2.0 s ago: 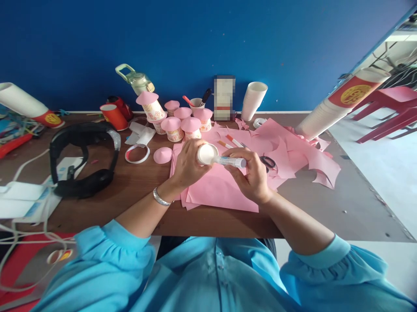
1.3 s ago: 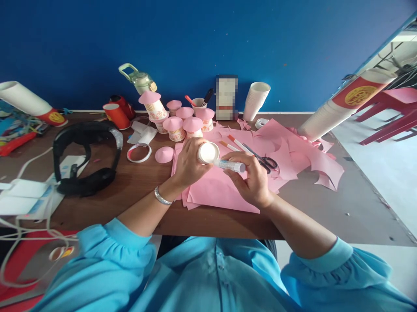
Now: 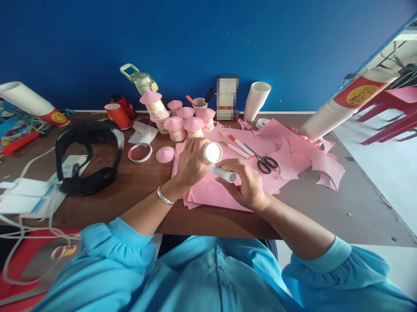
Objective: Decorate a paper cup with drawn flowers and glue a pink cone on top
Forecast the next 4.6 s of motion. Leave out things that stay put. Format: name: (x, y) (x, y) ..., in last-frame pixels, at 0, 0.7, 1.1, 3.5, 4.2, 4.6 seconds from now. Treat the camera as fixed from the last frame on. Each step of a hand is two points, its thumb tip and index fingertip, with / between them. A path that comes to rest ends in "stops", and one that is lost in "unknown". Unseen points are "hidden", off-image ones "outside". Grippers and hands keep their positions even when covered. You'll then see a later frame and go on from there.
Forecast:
white paper cup with drawn flowers: (212, 153) (215, 158) (221, 173) hidden (220, 169) (219, 169)
clear glue tube: (223, 173) (227, 172) (242, 159) (238, 156) (238, 156) (241, 151)
left hand: (209, 153)/(211, 146) (219, 164)/(215, 149) (222, 184)/(227, 164) unknown
right hand: (216, 178)/(220, 170) (222, 176)/(224, 168) (235, 162)/(238, 157) (231, 159)/(236, 156) (233, 158)/(238, 155) (235, 152)/(242, 151)

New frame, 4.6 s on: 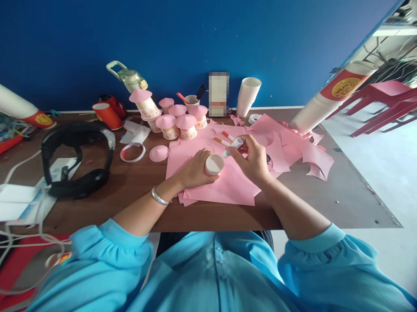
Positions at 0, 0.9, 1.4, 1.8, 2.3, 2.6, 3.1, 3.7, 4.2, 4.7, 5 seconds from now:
white paper cup with drawn flowers: (213, 166) (212, 166) (209, 161) (207, 157) (208, 159) (210, 161) (209, 160) (208, 158) (206, 155) (213, 160) (214, 164)
clear glue tube: (233, 146) (231, 150) (235, 144) (238, 141) (234, 147) (235, 147) (234, 147) (233, 147) (239, 141) (241, 138) (235, 149)
left hand: (216, 176)/(213, 161) (216, 175)/(211, 161) (217, 170)/(211, 155) (219, 168)/(207, 150) (213, 162)/(209, 150) (216, 164)/(211, 152) (217, 164)/(210, 151) (218, 165)/(209, 151) (220, 167)/(207, 147) (221, 173)/(214, 154) (219, 171)/(217, 154)
right hand: (227, 148)/(234, 147) (226, 150)/(232, 147) (229, 143)/(237, 144) (238, 135)/(240, 140) (231, 149)/(235, 146) (230, 146)/(235, 144) (230, 145)/(235, 144) (232, 146)/(236, 144) (238, 137)/(242, 141) (241, 135)/(243, 138) (233, 151)/(235, 145)

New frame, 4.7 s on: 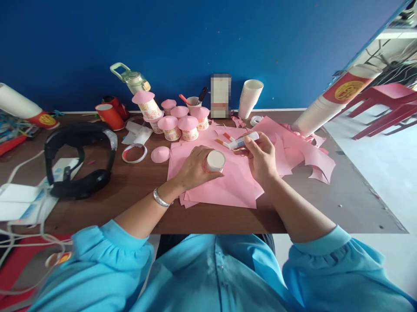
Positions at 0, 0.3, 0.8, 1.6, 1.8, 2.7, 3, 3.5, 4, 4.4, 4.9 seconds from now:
white paper cup with drawn flowers: (215, 161) (216, 165) (218, 166) (218, 165) (218, 164) (212, 159) (212, 158) (211, 158) (216, 166) (219, 170) (219, 171)
clear glue tube: (244, 140) (238, 152) (234, 155) (234, 152) (233, 155) (235, 155) (239, 150) (239, 149) (240, 148) (237, 151) (232, 157)
left hand: (223, 175)/(216, 156) (221, 173)/(219, 156) (220, 172)/(219, 158) (216, 167)/(216, 159) (214, 167)/(215, 159) (216, 165)/(211, 155) (217, 168)/(210, 153) (219, 167)/(211, 152) (221, 175)/(217, 158) (223, 181)/(219, 161) (221, 178)/(219, 164)
right hand: (244, 137)/(245, 140) (235, 153)/(238, 148) (232, 156)/(233, 152) (231, 155)/(233, 151) (229, 158)/(231, 154) (229, 158)/(231, 155) (235, 152)/(237, 149) (235, 151)/(238, 148) (235, 149)/(239, 147) (233, 152)/(236, 149) (227, 160)/(228, 155)

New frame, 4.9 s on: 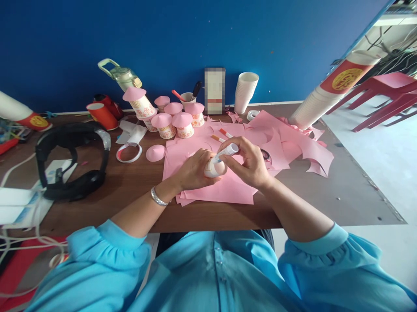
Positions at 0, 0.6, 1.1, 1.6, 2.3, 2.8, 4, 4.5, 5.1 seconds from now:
white paper cup with drawn flowers: (215, 168) (210, 160) (212, 161) (208, 163) stops
clear glue tube: (225, 153) (225, 159) (239, 134) (228, 139) (220, 136) (220, 138) (222, 143) (221, 147) (221, 147)
left hand: (217, 175)/(215, 161) (215, 170)/(211, 157) (221, 174)/(213, 151) (213, 161)/(204, 133) (224, 141)/(218, 136) (225, 144)/(216, 141) (192, 159)/(197, 154) (189, 158)/(194, 152) (156, 161)/(160, 143)
right hand: (220, 156)/(222, 151) (222, 162)/(221, 157) (243, 127)/(243, 132) (235, 134)/(232, 140) (230, 142)/(230, 135) (232, 144)/(230, 137) (227, 146)/(226, 143) (229, 151)/(222, 146) (229, 150)/(224, 144)

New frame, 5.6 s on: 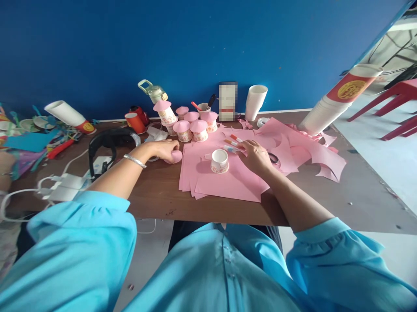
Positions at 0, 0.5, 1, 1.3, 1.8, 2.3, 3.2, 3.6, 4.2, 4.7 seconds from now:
white paper cup with drawn flowers: (220, 161) (220, 161) (220, 161) (220, 161) (220, 161) (220, 161) (220, 161) (220, 161) (218, 165) (218, 170)
pink paper cone: (175, 156) (185, 137) (189, 156) (204, 134) (222, 149) (221, 152) (220, 152) (220, 152) (219, 155) (219, 160)
left hand: (172, 161)/(177, 152) (182, 151)/(181, 141) (188, 162)/(190, 160) (199, 139)/(195, 140) (215, 150)/(210, 147) (215, 156)/(209, 153) (215, 156)/(211, 152) (212, 155)/(209, 152) (222, 172)/(218, 154) (226, 179)/(216, 159)
right hand: (239, 151)/(236, 148) (239, 147)/(237, 144) (237, 147)/(235, 147) (235, 144)/(235, 146) (233, 148)/(238, 159) (229, 152)/(237, 161) (229, 155)/(235, 161) (229, 154)/(235, 160) (233, 166)/(226, 162) (228, 156)/(229, 154)

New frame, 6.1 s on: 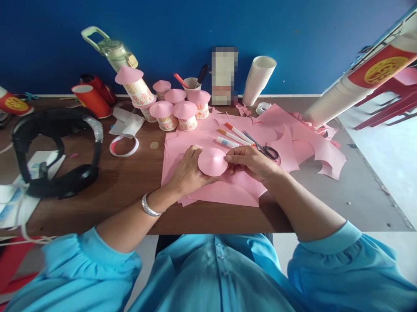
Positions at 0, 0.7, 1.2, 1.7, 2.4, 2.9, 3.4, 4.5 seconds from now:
pink paper cone: (212, 161) (215, 162) (214, 163) (196, 163) (218, 161) stops
left hand: (219, 179)/(206, 156) (222, 180)/(208, 154) (220, 176)/(209, 157) (206, 182)/(204, 148) (232, 169)/(239, 155) (227, 167)/(236, 161) (230, 168)/(237, 165) (234, 170)/(240, 164)
right hand: (223, 158)/(227, 165) (227, 150)/(226, 136) (206, 169)/(200, 158) (205, 169)/(200, 156) (246, 134)/(242, 130) (242, 135)/(239, 131) (238, 138)/(235, 135) (238, 137)/(236, 132)

